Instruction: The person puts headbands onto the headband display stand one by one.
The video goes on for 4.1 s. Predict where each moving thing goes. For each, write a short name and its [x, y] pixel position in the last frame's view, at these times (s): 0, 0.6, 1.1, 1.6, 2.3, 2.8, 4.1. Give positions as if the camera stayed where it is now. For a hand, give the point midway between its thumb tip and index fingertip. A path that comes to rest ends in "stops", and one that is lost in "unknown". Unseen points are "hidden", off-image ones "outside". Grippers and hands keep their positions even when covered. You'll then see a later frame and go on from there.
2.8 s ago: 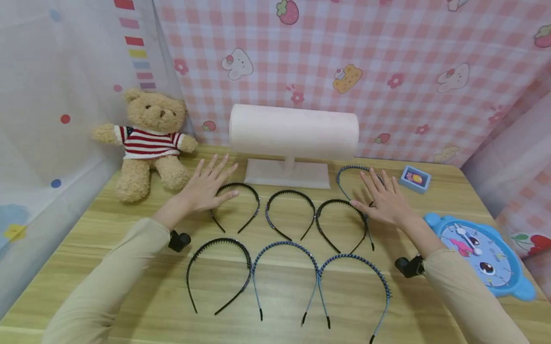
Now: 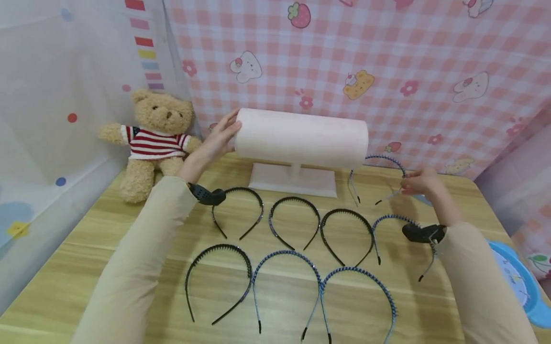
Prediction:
blue toothed headband: [377, 176] [391, 150] [367, 144] [361, 143] [360, 144] [351, 142] [249, 132]
right hand: [395, 179] [381, 160] [359, 163] [357, 163] [361, 133] [345, 135] [247, 129]

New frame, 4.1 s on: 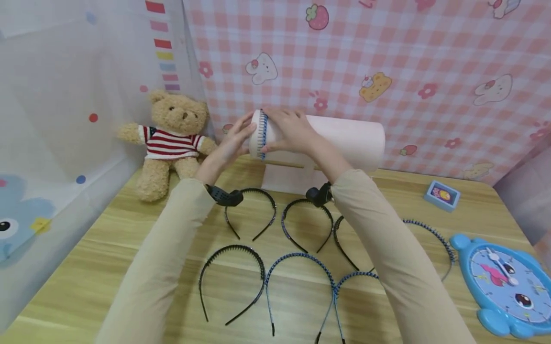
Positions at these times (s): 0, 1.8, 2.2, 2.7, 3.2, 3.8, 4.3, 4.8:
blue toothed headband: [426, 240] [424, 206] [411, 163] [373, 144] [371, 145] [334, 143] [303, 139] [284, 137]
right hand: [262, 131] [438, 191] [408, 157] [371, 136] [362, 139] [328, 135] [299, 132] [279, 131]

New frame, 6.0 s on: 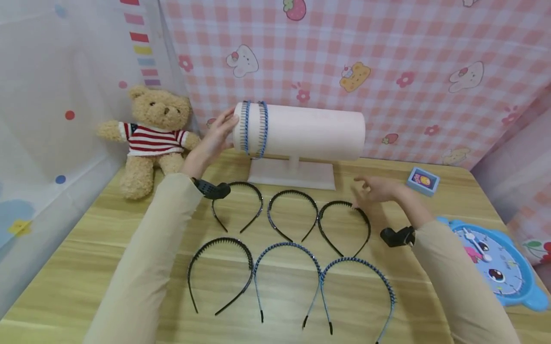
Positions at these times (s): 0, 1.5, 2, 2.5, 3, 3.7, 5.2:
black toothed headband: [344, 225] [370, 135] [356, 133] [357, 136] [338, 134] [300, 131] [278, 130]
right hand: [349, 187] [367, 127] [352, 130] [349, 127] [333, 129] [295, 125] [273, 122]

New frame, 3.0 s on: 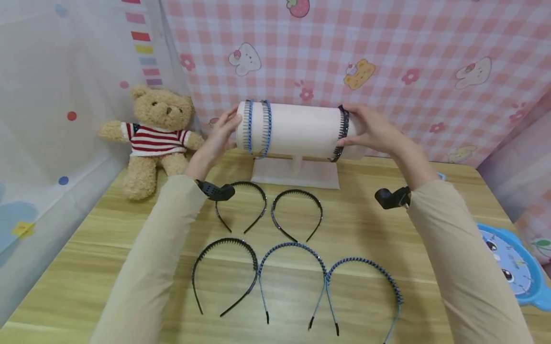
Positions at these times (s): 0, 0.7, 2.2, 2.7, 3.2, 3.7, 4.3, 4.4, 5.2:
black toothed headband: [343, 133] [304, 130] [281, 129] stops
dark headband with blue beads: [297, 212] [297, 212] [297, 212] [297, 212] [297, 212] [311, 207] [369, 175] [371, 166] [363, 133]
right hand: [337, 127] [299, 124] [276, 121] [293, 121] [304, 189] [321, 190] [373, 162] [373, 156] [358, 131]

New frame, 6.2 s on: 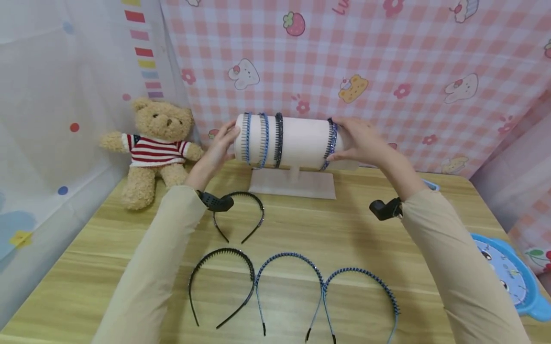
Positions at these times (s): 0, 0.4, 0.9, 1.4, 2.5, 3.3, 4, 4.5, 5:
dark headband with blue beads: [331, 143] [304, 142] [294, 141] stops
dark headband with purple-blue beads: [238, 214] [238, 214] [238, 214] [238, 214] [240, 214] [322, 202] [362, 174] [365, 148] [358, 145]
right hand: [327, 140] [302, 137] [290, 134] [286, 134] [259, 201] [332, 195] [365, 167] [358, 153] [352, 152]

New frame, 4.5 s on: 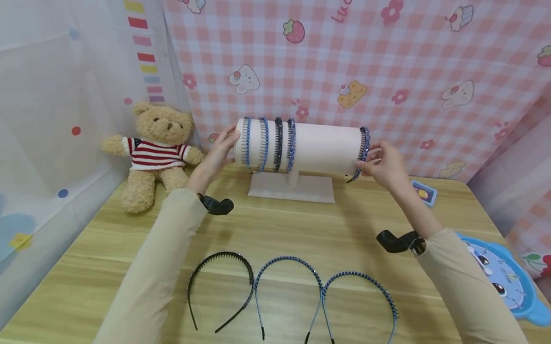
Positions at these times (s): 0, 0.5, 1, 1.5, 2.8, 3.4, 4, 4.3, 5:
dark headband with purple-blue beads: [363, 152] [357, 149] [360, 152] [353, 151] [306, 146] stops
blue toothed headband: [360, 304] [360, 304] [360, 304] [360, 304] [360, 304] [360, 304] [360, 304] [360, 304] [376, 263]
right hand: [356, 157] [351, 155] [352, 148] [347, 150] [301, 143] [327, 149] [352, 220] [354, 260] [373, 233]

